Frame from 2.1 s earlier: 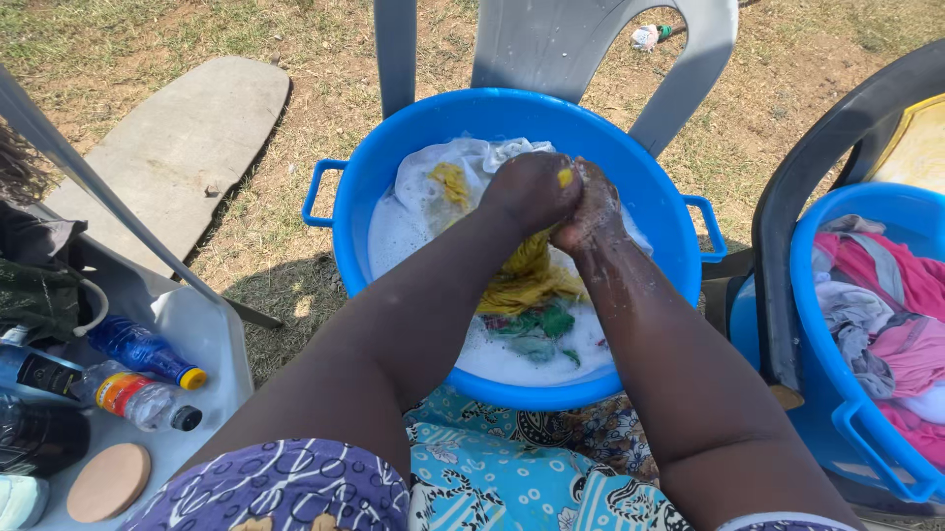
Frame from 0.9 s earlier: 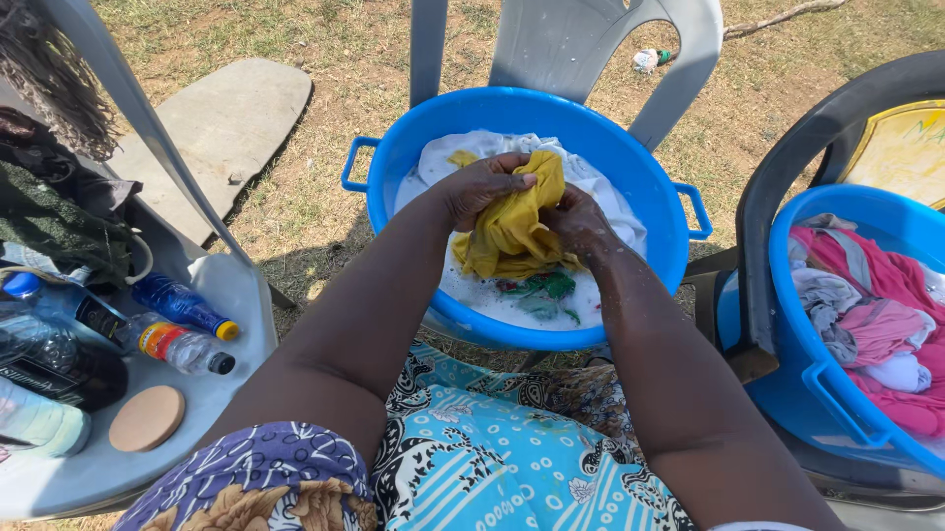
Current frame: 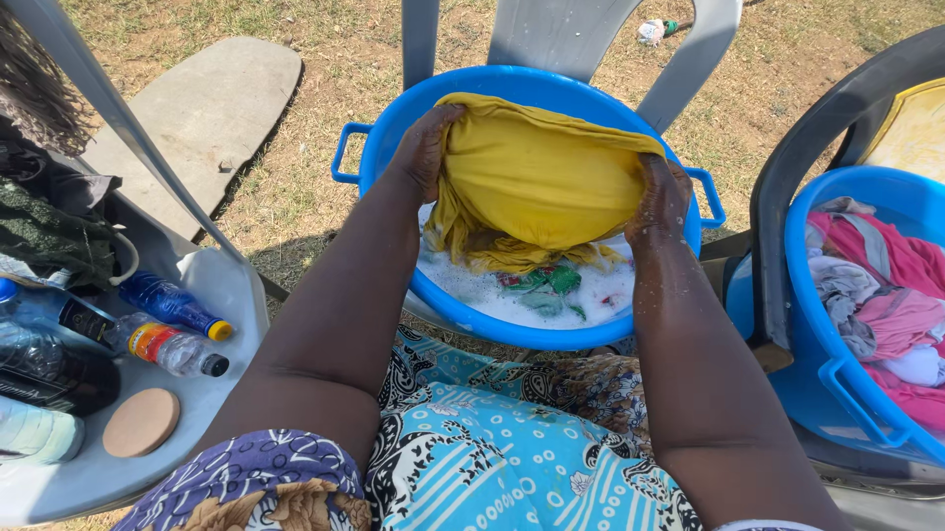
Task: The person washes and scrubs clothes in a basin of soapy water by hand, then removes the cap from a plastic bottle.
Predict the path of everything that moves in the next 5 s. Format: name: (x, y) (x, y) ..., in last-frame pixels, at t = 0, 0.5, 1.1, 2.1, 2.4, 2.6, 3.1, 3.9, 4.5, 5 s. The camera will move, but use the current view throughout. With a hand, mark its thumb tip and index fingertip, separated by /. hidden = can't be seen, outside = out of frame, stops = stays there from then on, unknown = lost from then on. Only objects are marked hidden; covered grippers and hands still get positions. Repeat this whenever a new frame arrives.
yellow garment: (539, 180) (544, 181) (502, 219) (508, 214) (512, 211) (543, 211) (538, 235) (517, 221) (518, 228) (561, 235)
left hand: (459, 106)/(484, 108) (470, 115)/(483, 114) (637, 242)/(625, 221) (628, 241)/(619, 212) (527, 139)/(502, 140) (450, 196)/(451, 170) (454, 153)/(453, 148) (450, 135)/(476, 136) (655, 264)/(626, 256) (507, 220)/(502, 194)
right hand: (643, 147)/(640, 149) (666, 141)/(624, 124) (600, 155)/(576, 155) (612, 149)/(586, 155) (567, 167)/(545, 171) (648, 150)/(659, 158) (641, 193)/(663, 189) (579, 208)/(576, 210) (624, 187)/(595, 179) (636, 173)/(658, 155)

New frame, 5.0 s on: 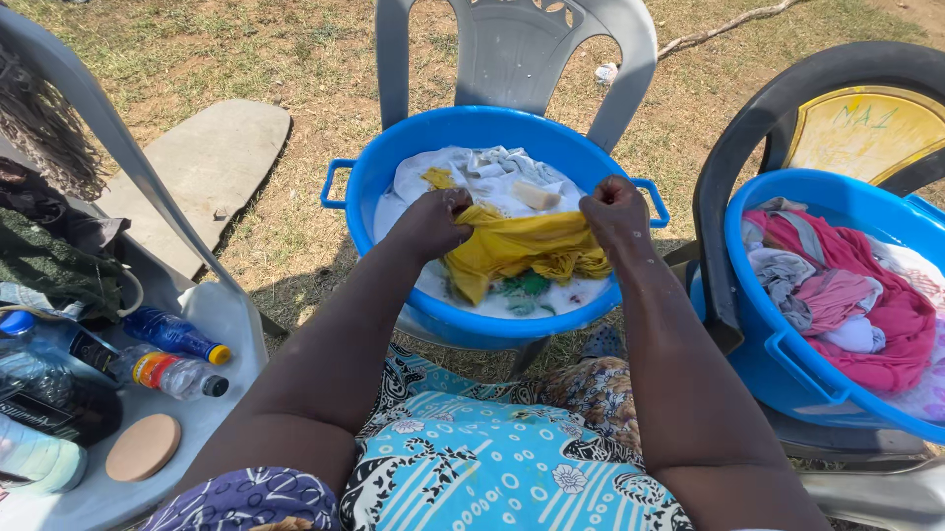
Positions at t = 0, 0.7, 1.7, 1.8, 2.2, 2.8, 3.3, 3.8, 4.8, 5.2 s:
yellow garment: (524, 245) (531, 207) (526, 245) (528, 242) (499, 231) (508, 243) (492, 220) (501, 254) (473, 229) (504, 236)
left hand: (478, 236)/(472, 215) (503, 276)/(493, 246) (471, 229)/(445, 210) (471, 209)/(452, 198) (401, 139)/(401, 143) (456, 198)/(429, 177) (412, 149)/(444, 146) (514, 182)/(510, 183) (419, 133)/(428, 141) (473, 213)/(469, 190)
right hand: (578, 188)/(596, 174) (599, 63)/(590, 53) (636, 188)/(620, 182) (647, 187)/(622, 185) (575, 182)/(546, 202) (580, 192)/(566, 196) (541, 199)/(547, 200) (546, 180)/(522, 172) (498, 246)/(500, 214) (556, 180)/(556, 179)

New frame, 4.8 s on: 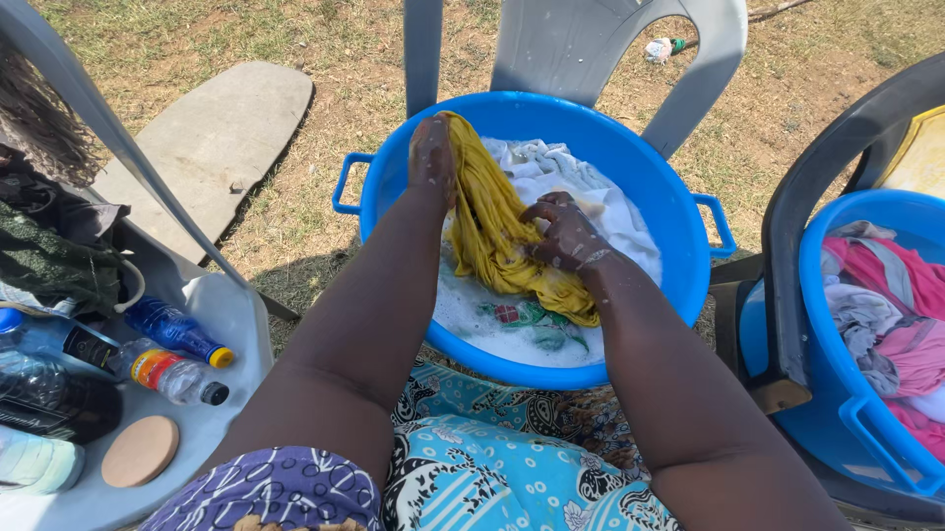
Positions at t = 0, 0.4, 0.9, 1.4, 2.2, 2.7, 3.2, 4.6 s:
yellow garment: (495, 229) (530, 238) (532, 244) (550, 266) (526, 272) (534, 232) (520, 268) (519, 268)
left hand: (438, 115)/(448, 125) (496, 213)/(492, 184) (570, 150)/(550, 158) (596, 188)/(577, 165) (534, 152)/(526, 166) (508, 148)/(514, 116) (483, 211)/(479, 172) (348, 424)/(363, 403)
right hand: (523, 250)/(527, 212) (595, 175)/(594, 172) (582, 180)/(553, 174) (588, 172)/(562, 174) (543, 210)/(546, 217) (601, 138)/(574, 157) (540, 248)/(547, 245) (416, 338)/(419, 325)

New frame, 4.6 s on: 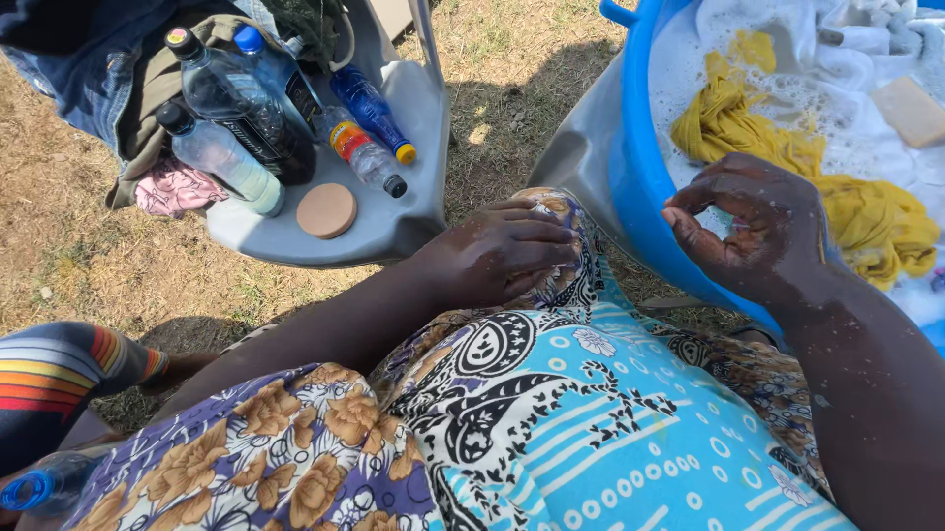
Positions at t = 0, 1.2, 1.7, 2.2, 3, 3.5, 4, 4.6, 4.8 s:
clear plastic bottle with black label and whitish liquid: (224, 159) (251, 172) (819, 53) outside (936, 89) (877, 103) (874, 84) (855, 98) (869, 87)
black bottle cap: (173, 117) (221, 144) outside outside hidden hidden hidden outside outside
left hand: (551, 275)/(578, 261) (291, 197)/(228, 169) (727, 117)/(743, 3) (820, 102)/(892, 40) (809, 141)/(864, 75) (783, 160)/(800, 116) (767, 142)/(807, 86) (755, 149)/(795, 101) (755, 146)/(793, 102)
right hand: (671, 217)/(682, 203) (619, 225)/(641, 221) (848, 149)/(840, 168) outside outside outside outside/(925, 115) (931, 118)/outside outside

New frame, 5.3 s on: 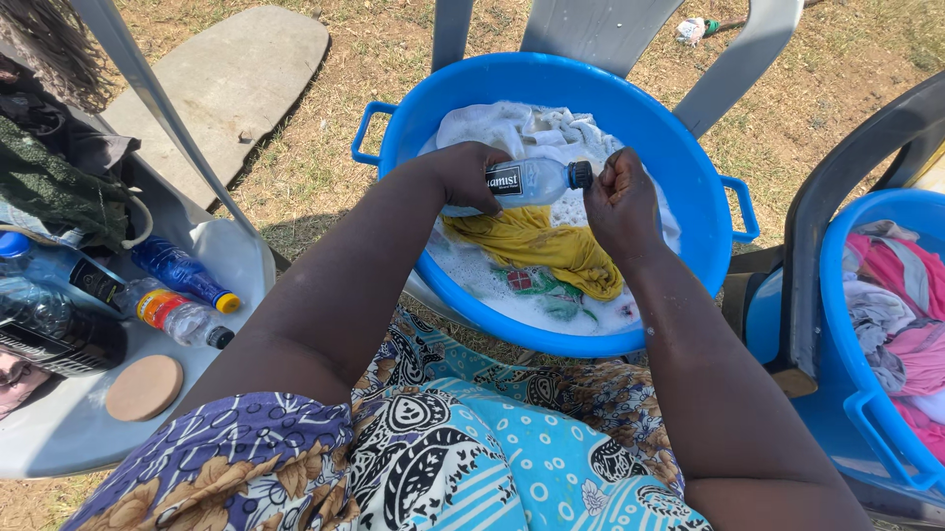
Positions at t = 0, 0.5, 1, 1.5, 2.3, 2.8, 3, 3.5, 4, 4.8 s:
black bottle cap: (580, 174) (581, 177) (582, 180) (583, 184) (578, 177) (575, 173) (573, 170) (573, 172) (631, 174) hidden
left hand: (491, 218)/(511, 178) (494, 221)/(516, 177) (495, 223)/(516, 182) (493, 225)/(516, 183) (480, 202)/(506, 163) (481, 203)/(510, 165) (481, 202)/(507, 159) (477, 201)/(503, 162) (472, 197)/(500, 161) (462, 181)/(498, 159)
right hand: (593, 175)/(610, 182) (575, 164)/(584, 203) (577, 166)/(592, 199) (571, 189)/(595, 196) (566, 171)/(577, 213) (561, 181)/(583, 187) (565, 189)/(573, 152) (567, 186)/(575, 164) (609, 177)/(615, 154) (587, 242)/(590, 240)

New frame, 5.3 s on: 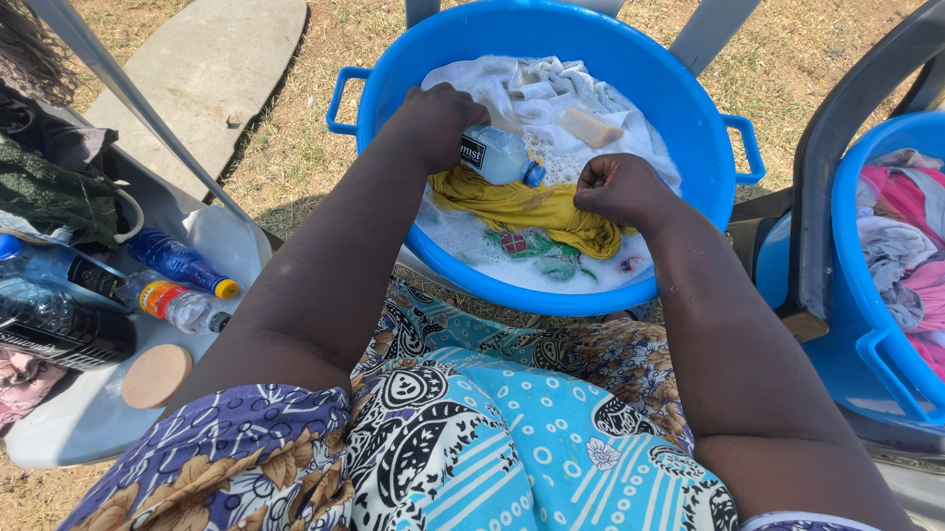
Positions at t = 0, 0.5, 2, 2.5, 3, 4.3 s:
yellow garment: (529, 208) (529, 208) (515, 201) (517, 203) (547, 200) (549, 201)
black bottle cap: hidden hidden hidden (599, 202) hidden (634, 262)
right hand: (580, 201)/(582, 199) (581, 200)/(583, 198) (576, 225)/(573, 218) (570, 240)/(570, 224) (632, 152)/(621, 159) (630, 157)/(637, 159)

